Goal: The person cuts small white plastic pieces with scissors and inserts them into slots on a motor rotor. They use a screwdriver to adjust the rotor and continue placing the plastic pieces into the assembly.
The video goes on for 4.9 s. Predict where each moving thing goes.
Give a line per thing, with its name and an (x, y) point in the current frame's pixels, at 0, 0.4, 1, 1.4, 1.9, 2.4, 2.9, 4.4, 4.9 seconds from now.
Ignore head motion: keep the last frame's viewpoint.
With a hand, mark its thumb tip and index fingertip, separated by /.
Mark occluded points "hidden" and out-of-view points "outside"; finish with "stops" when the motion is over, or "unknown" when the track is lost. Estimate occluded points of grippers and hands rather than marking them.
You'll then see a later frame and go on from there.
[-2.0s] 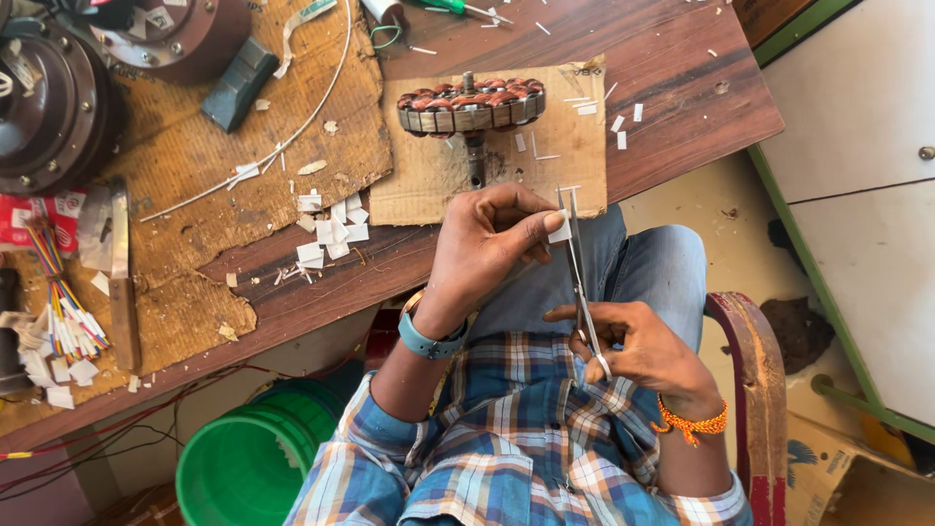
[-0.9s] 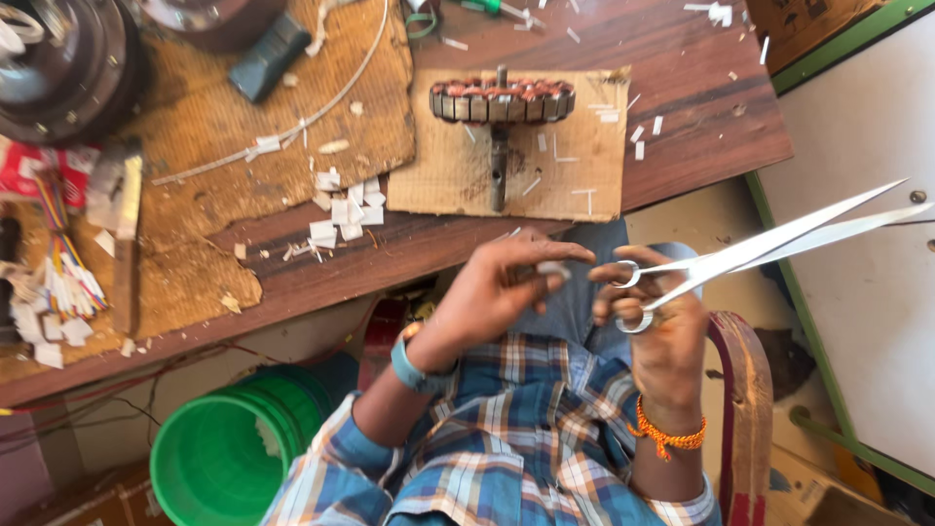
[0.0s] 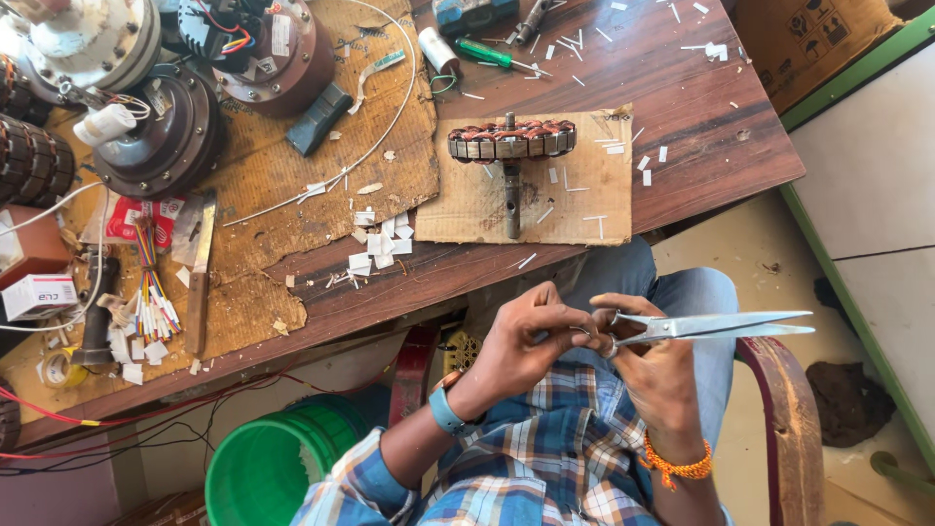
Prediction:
metal scissors: (694, 327) (688, 278) (557, 328) (553, 318) (578, 313) (577, 299) (556, 309) (705, 252) (583, 323)
small white plastic piece: (564, 288) (561, 287) (535, 273) (527, 266) (518, 253) (513, 231) (537, 259) (593, 300) (562, 283)
left hand: (579, 338)/(587, 324) (558, 296)/(567, 272) (530, 268)/(532, 261) (522, 260)/(525, 255) (508, 242)/(514, 240) (509, 239)/(506, 212) (524, 259)/(530, 251) (584, 300)/(588, 286) (558, 277)/(557, 276)
right hand: (594, 334)/(601, 309) (573, 315)/(575, 285) (567, 424)/(538, 364) (561, 413)/(541, 358) (574, 396)/(564, 358) (561, 391)/(548, 328) (552, 406)/(540, 355) (605, 343)/(603, 302) (595, 410)/(571, 357)

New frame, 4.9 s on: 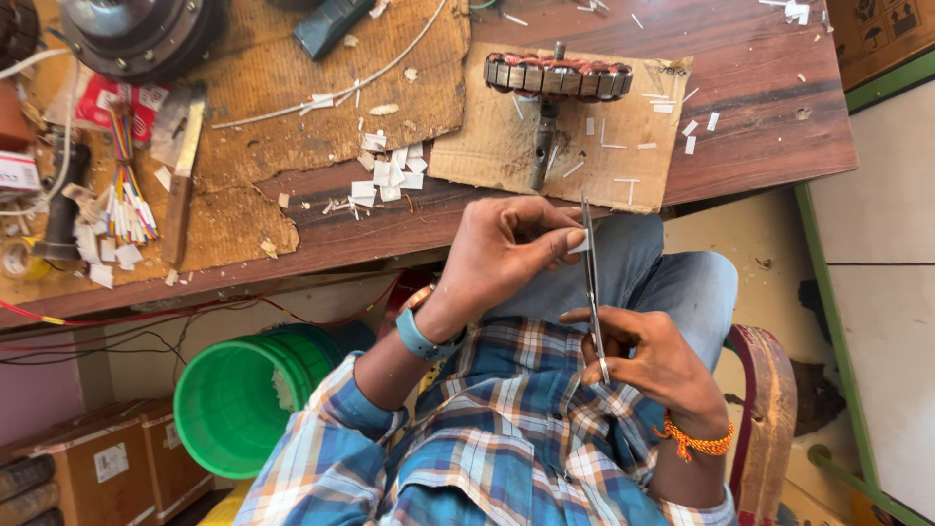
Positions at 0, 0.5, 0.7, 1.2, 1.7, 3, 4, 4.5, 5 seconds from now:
metal scissors: (592, 288) (654, 271) (763, 215) (671, 108) stops
small white plastic piece: (579, 243) (574, 216) (562, 218) (569, 248) (582, 255) (617, 226) (567, 234) (564, 266) (562, 298)
left hand: (576, 236)/(574, 235) (564, 217)/(575, 202) (551, 225)/(559, 192) (556, 255)/(559, 242) (575, 255)/(579, 250) (599, 237)/(599, 216) (560, 240)/(558, 238) (557, 239)/(551, 230) (543, 309)/(547, 288)
right hand: (586, 375)/(568, 321) (631, 353)/(625, 314) (717, 298)/(711, 252) (625, 235)/(630, 201) (590, 267)/(598, 251) (620, 222)/(631, 195) (571, 243)/(579, 234) (569, 231)/(574, 221) (578, 289)/(582, 283)

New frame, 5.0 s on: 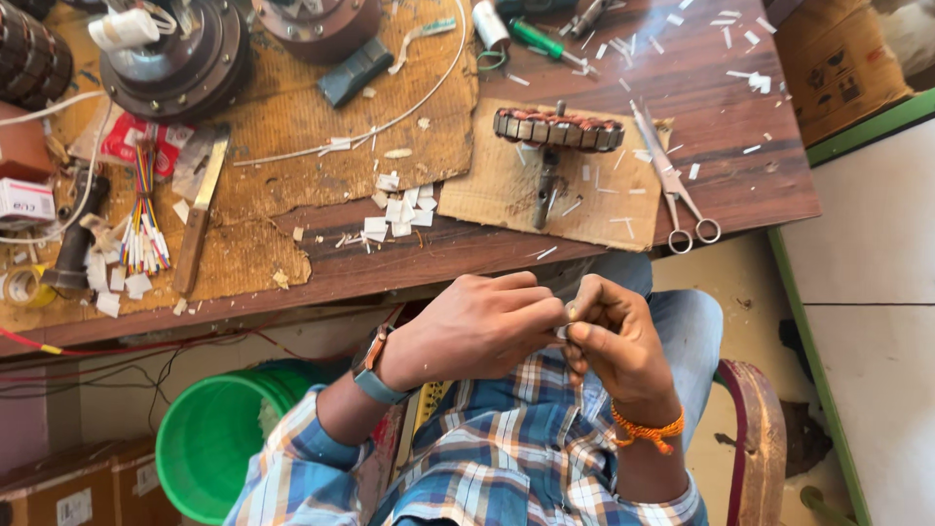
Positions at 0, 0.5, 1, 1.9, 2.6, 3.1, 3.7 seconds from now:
small white plastic piece: (562, 332) (598, 271) (628, 209) (577, 200) (600, 164) (598, 165) (600, 176)
copper-wound motor rotor with shaft: (557, 134) (557, 134) (570, 147) (566, 156) (578, 154) (575, 156) (588, 168)
left hand: (546, 342)/(550, 322) (566, 240)/(589, 207) (565, 161)/(579, 75) (583, 171)/(591, 131) (594, 174)/(600, 130) (594, 186)/(614, 117) (590, 186)/(606, 146)
right hand: (577, 323)/(580, 318) (609, 271)/(611, 264) (625, 206)/(639, 203) (586, 191)/(600, 189) (612, 167)/(614, 156) (612, 169)/(618, 152) (614, 186)/(617, 169)

